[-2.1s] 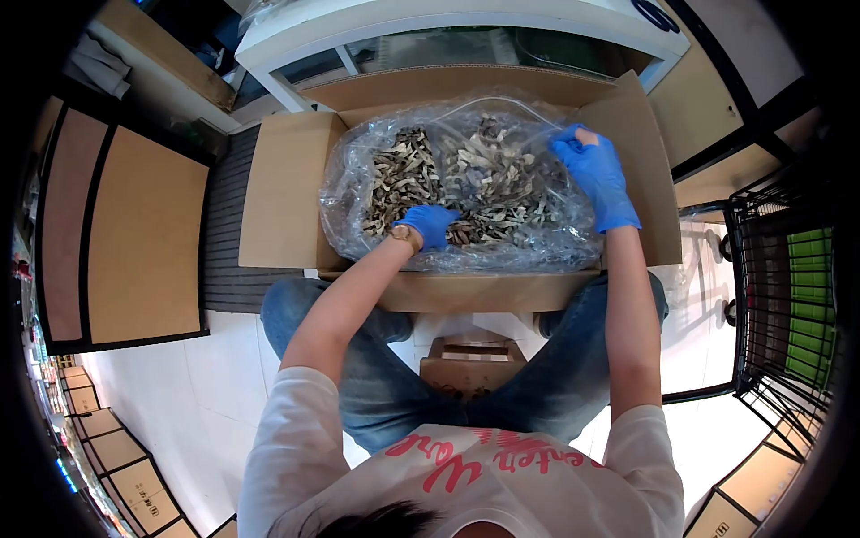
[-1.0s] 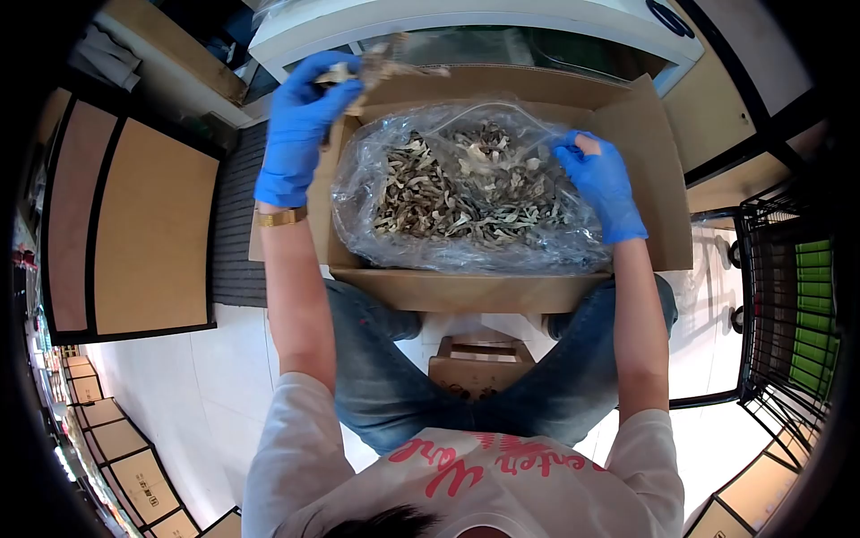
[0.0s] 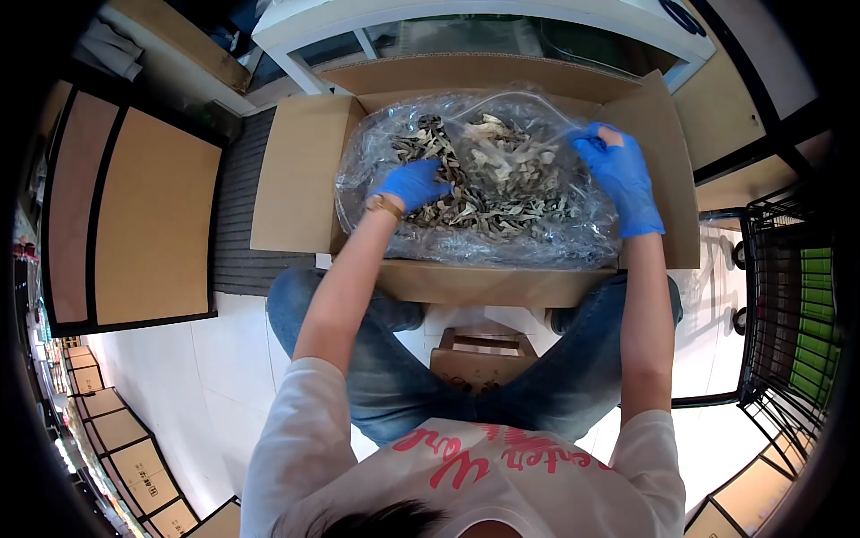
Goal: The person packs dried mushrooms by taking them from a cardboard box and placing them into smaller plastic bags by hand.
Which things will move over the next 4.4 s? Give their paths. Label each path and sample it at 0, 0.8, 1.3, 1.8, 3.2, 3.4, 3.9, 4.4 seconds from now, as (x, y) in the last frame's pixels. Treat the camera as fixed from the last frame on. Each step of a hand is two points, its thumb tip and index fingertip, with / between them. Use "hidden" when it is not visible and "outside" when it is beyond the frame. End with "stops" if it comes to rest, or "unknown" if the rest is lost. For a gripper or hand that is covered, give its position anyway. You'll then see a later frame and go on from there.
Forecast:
clear zip bag of dried mushrooms: (508, 145) (512, 148) (511, 148) (495, 148) (525, 148) (527, 147) (525, 145) (528, 157)
handful of dried mushrooms: hidden (462, 215) (443, 165) (422, 63) hidden hidden hidden hidden
handful of dried mushrooms: hidden hidden hidden hidden hidden (504, 232) (479, 185) (522, 111)
left hand: (452, 189)/(439, 166) (460, 227)/(466, 210) (450, 187)/(434, 179) (412, 72)/(412, 60) (492, 244)/(508, 206) (497, 247)/(513, 221) (464, 199)/(469, 177) (504, 112)/(511, 82)

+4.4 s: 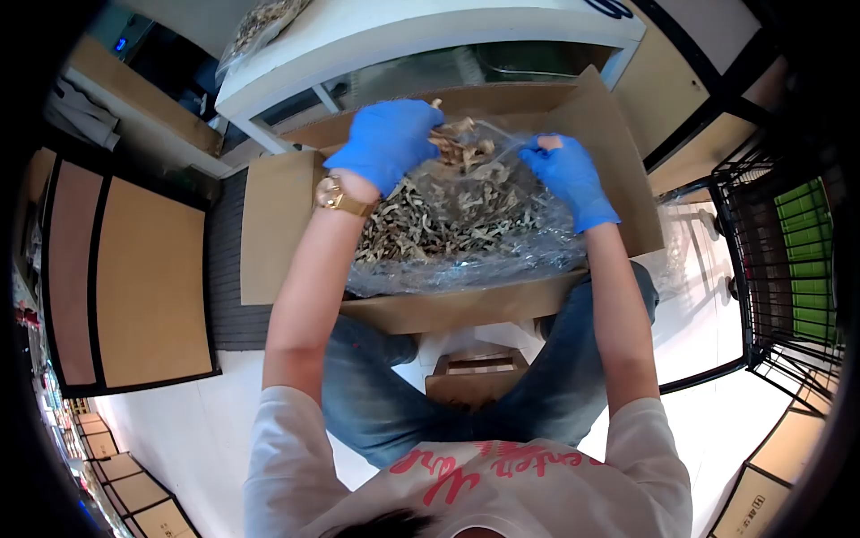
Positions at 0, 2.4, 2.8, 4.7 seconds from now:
clear zip bag of dried mushrooms: (473, 182) (479, 174) (380, 153) (391, 202)
left hand: (437, 146)/(441, 116) (384, 136)/(388, 121) (315, 155)/(320, 139) (340, 158)/(345, 158)
right hand: (527, 154)/(534, 154) (543, 128)/(537, 145) (456, 112)/(455, 113) (445, 152)/(435, 147)

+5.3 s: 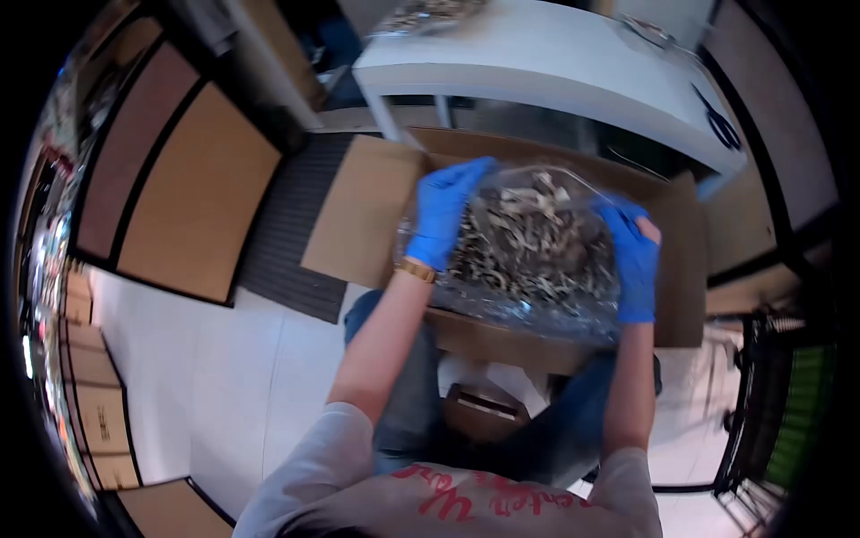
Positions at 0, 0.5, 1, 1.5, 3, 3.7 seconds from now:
clear zip bag of dried mushrooms: (535, 219) (548, 229) (551, 232) (572, 233) (553, 244) (568, 253)
left hand: (487, 171)/(496, 163) (512, 193)/(519, 183) (493, 180)/(498, 169) (519, 220)/(517, 208) (527, 247)/(547, 182) (565, 231)/(574, 208)
right hand: (611, 215)/(612, 206) (605, 232)/(602, 222) (607, 226)/(606, 216) (632, 229)/(631, 227) (581, 249)/(589, 211) (579, 243)/(579, 225)

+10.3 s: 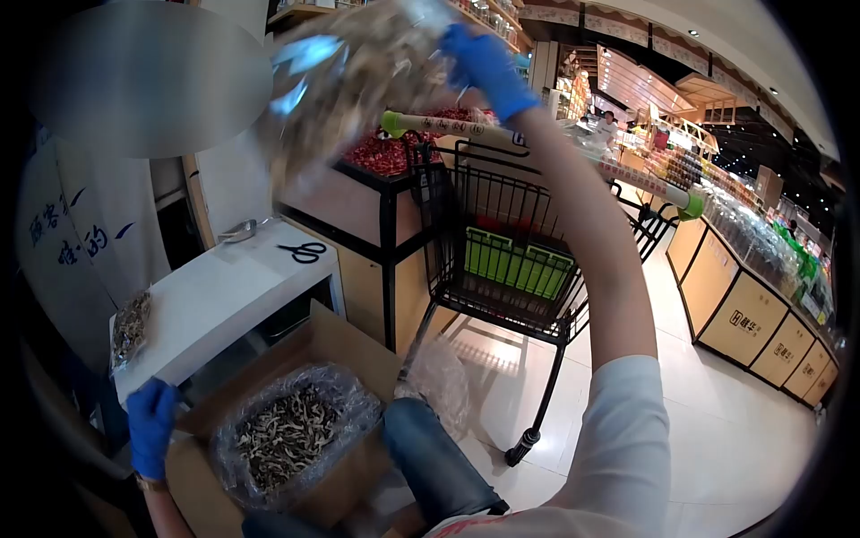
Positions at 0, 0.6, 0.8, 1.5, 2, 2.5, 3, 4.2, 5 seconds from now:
clear zip bag of dried mushrooms: (352, 94) (527, 118) (523, 123) hidden hidden hidden hidden hidden hidden
empty clear zip bag: hidden hidden hidden hidden hidden hidden hidden (230, 337) (278, 400)
left hand: (170, 389)/(172, 402) (245, 417)/(241, 426) (255, 419)/(251, 416) (314, 471)/(313, 464) (317, 469)/(313, 470) (316, 437)/(313, 441) (324, 467)/(324, 468) (254, 405)/(243, 399) (294, 426)/(296, 431)
right hand: (427, 53)/(436, 43) (555, 123)/(560, 125) (546, 130)/(550, 122) (289, 343)/(287, 335) (315, 428)/(315, 424) (283, 398)/(284, 398) (240, 372)/(236, 363) (265, 342)/(262, 340) (307, 438)/(293, 422)

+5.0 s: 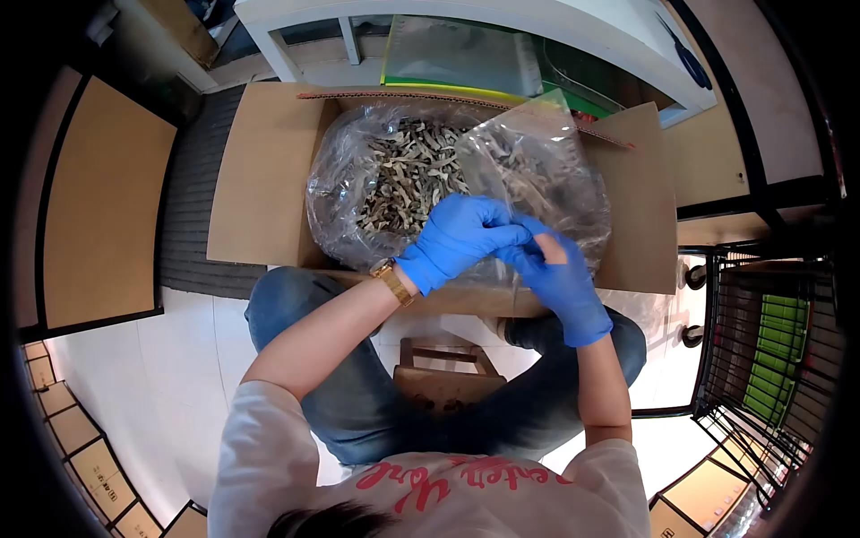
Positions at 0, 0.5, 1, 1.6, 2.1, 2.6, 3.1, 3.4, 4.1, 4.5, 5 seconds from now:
empty clear zip bag: (531, 172) (486, 235) (485, 242) (470, 183) (464, 231) (485, 233) (507, 278) (499, 265) (359, 91) (444, 158) (466, 148)
left hand: (518, 231)/(511, 237) (527, 262)/(517, 265) (505, 219)/(484, 249) (498, 262)/(500, 245) (530, 328)/(547, 309) (523, 327)/(569, 269) (510, 363)/(569, 337) (507, 321)/(547, 276) (303, 110)/(311, 85) (369, 180)/(371, 134) (410, 178)/(409, 126)
right hand: (509, 256)/(514, 216) (504, 274)/(508, 248) (515, 269)/(508, 260) (514, 242)/(508, 192) (496, 261)/(513, 191) (470, 279)/(456, 231) (434, 286)/(418, 248) (467, 297)/(451, 258) (531, 212)/(528, 186) (520, 216)/(534, 168) (526, 190)/(524, 170)

